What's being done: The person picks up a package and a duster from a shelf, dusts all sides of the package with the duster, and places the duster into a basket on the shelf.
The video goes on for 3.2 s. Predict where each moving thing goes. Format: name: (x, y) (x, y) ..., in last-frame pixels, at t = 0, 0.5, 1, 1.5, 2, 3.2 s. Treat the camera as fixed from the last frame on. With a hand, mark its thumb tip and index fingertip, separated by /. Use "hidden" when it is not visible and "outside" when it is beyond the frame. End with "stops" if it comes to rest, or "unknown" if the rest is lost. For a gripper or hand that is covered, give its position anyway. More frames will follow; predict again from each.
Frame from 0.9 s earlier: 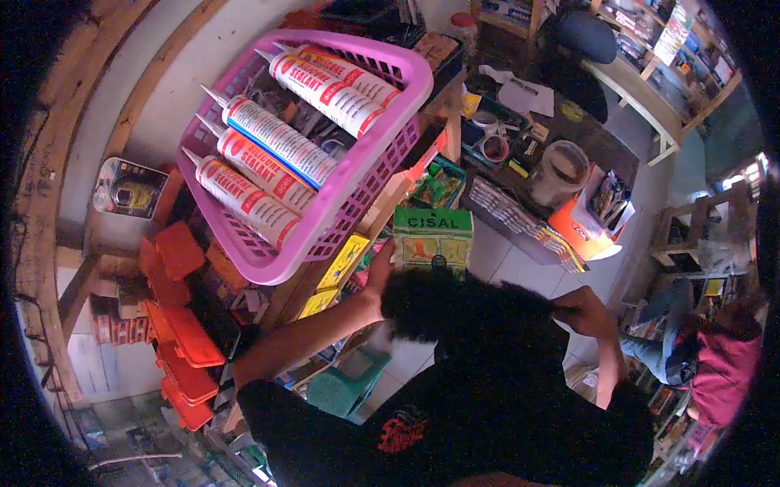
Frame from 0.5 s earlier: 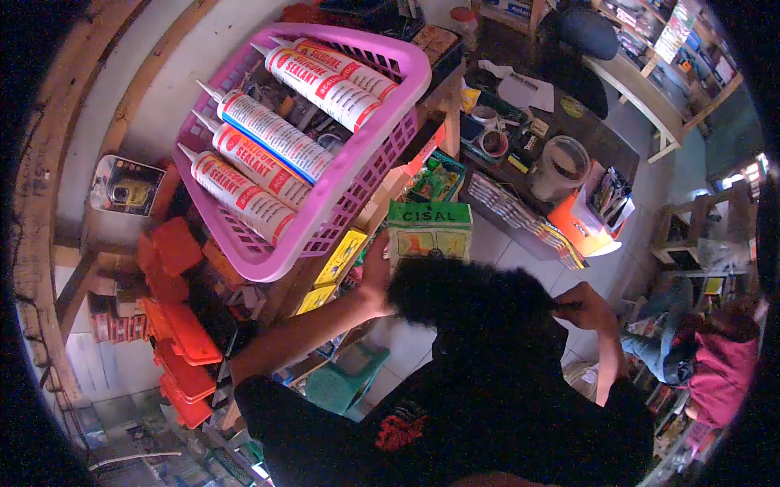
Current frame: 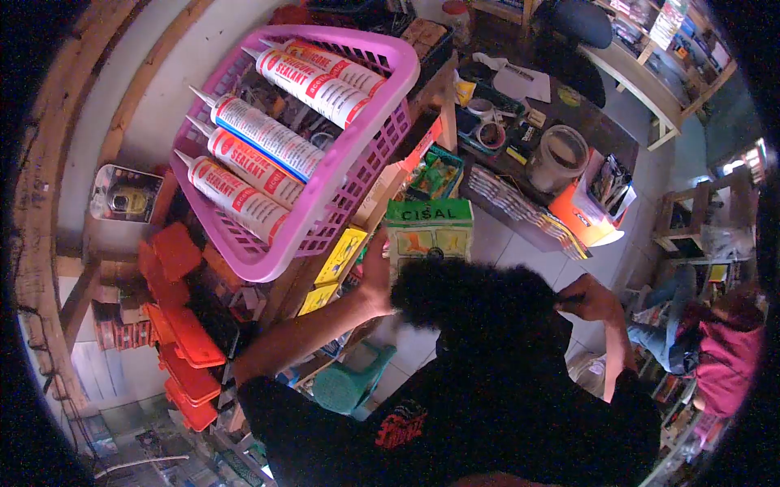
green CISAL box: (430, 246) (422, 261) (440, 258) (432, 256) (431, 252) (436, 241)
black feather duster: (475, 300) (494, 256) (481, 279) (484, 268) (489, 280) (478, 267)
left hand: (390, 225)/(438, 233) (393, 226)/(438, 232) (405, 237)/(445, 238) (398, 227)/(443, 235) (390, 222)/(440, 229) (392, 224)/(438, 229)
right hand: (557, 310)/(561, 305) (566, 292)/(580, 295) (563, 283)/(575, 285) (563, 290)/(571, 288) (569, 300)/(575, 296) (560, 281)/(575, 283)

